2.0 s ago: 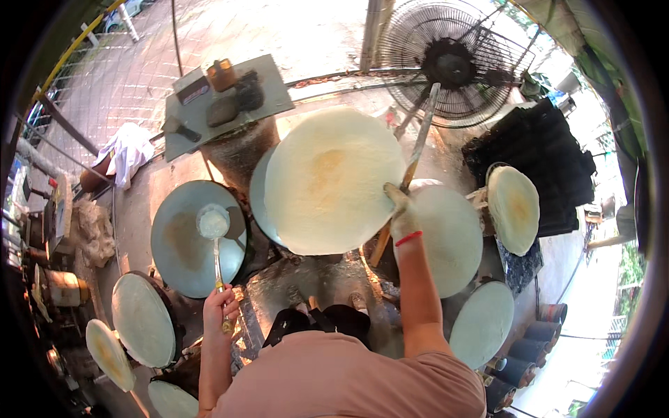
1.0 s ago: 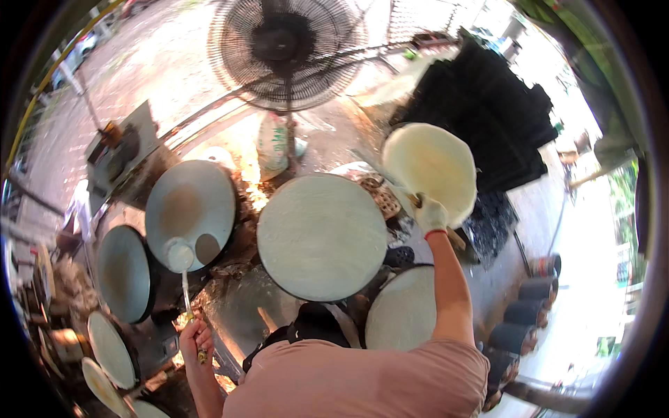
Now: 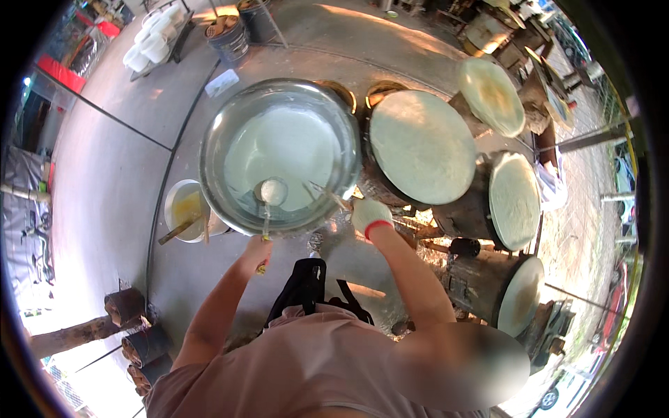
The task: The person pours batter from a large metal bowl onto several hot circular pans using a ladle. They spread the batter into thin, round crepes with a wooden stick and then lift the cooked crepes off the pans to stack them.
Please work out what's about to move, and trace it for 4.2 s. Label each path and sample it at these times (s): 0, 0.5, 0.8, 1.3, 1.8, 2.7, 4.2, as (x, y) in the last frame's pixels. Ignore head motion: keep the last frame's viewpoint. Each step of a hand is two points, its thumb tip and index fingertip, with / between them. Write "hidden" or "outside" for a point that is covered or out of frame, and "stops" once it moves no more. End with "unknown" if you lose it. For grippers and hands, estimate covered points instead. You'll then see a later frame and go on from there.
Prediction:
metal ladle with yellow handle: (267, 217) (271, 194) (267, 163) (277, 157) (285, 58) (498, 391) (509, 361)
long wooden-handled spreading stick: (343, 204) (316, 190) (319, 164) (316, 180) (361, 111) (465, 380) (459, 390)
left hand: (273, 243)/(273, 247) (276, 224)/(274, 227) (269, 198)/(264, 201) (275, 184)/(268, 191) (278, 119)/(269, 123) (486, 390)/(487, 386) (510, 337)/(515, 344)
right hand: (355, 211)/(360, 209) (328, 197)/(329, 194) (334, 176)/(332, 177) (322, 183)/(318, 187) (373, 138)/(369, 126) (444, 395)/(449, 390) (463, 387)/(462, 384)

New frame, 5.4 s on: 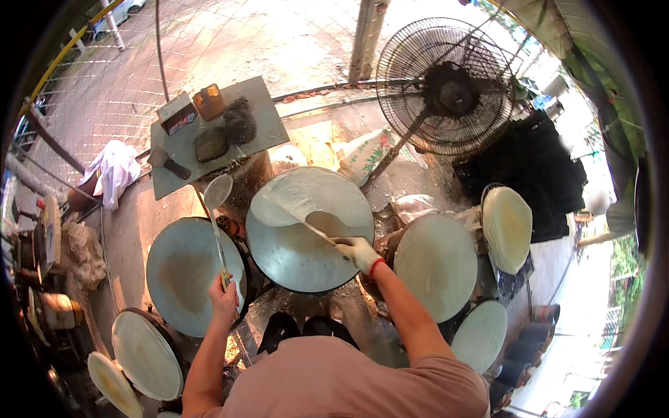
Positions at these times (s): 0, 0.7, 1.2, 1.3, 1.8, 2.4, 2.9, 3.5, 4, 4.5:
metal ladle with yellow handle: (215, 227) (245, 266) (276, 298) (278, 298) (266, 296) (159, 317) (175, 336) (250, 343) (276, 329) (278, 318)
long wooden-handled spreading stick: (322, 235) (316, 246) (344, 226) (340, 240) (351, 276) (281, 295) (314, 296) (342, 295) (363, 269) (355, 264)
left hand: (233, 283)/(231, 276) (263, 314)/(257, 312) (289, 354)/(280, 344) (289, 353)/(281, 342) (270, 352)/(263, 342) (190, 371)/(189, 363) (200, 381)/(198, 376) (268, 386)/(268, 381) (290, 376)/(289, 370) (284, 360)/(283, 354)
right hand: (336, 243)/(332, 238) (347, 248)/(341, 250) (344, 234)/(339, 233) (346, 241)/(340, 240) (354, 291)/(350, 285) (273, 305)/(278, 303) (306, 303)/(306, 304) (347, 306)/(348, 303) (366, 283)/(367, 276) (356, 273)/(357, 264)

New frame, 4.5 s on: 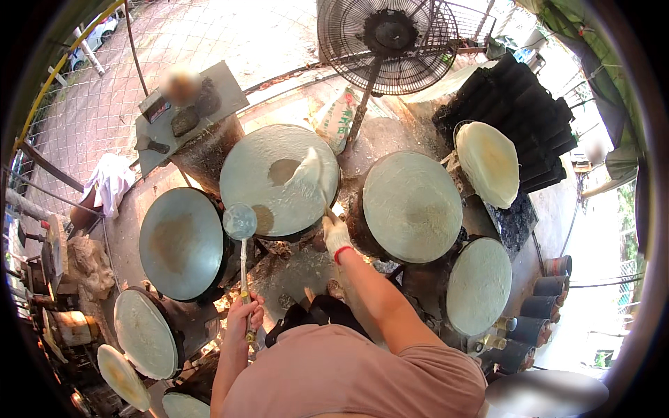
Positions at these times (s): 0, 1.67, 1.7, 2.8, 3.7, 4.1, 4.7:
metal ladle with yellow handle: (244, 256) (252, 229) (252, 231) (169, 219) (152, 246) (136, 265) (127, 292)
long wooden-handled spreading stick: (327, 209) (310, 230) (307, 235) (208, 232) (192, 237) (184, 243) (177, 245)
left hand: (253, 301)/(252, 295) (260, 266)/(256, 275) (258, 268)/(255, 277) (177, 260)/(172, 256) (156, 292)/(149, 276) (154, 303)/(147, 294) (156, 313)/(154, 313)
right hand: (329, 218)/(329, 210) (319, 233)/(315, 228) (320, 233)/(316, 230) (220, 246)/(221, 238) (199, 245)/(203, 241) (197, 247)/(199, 244) (190, 241)/(193, 241)

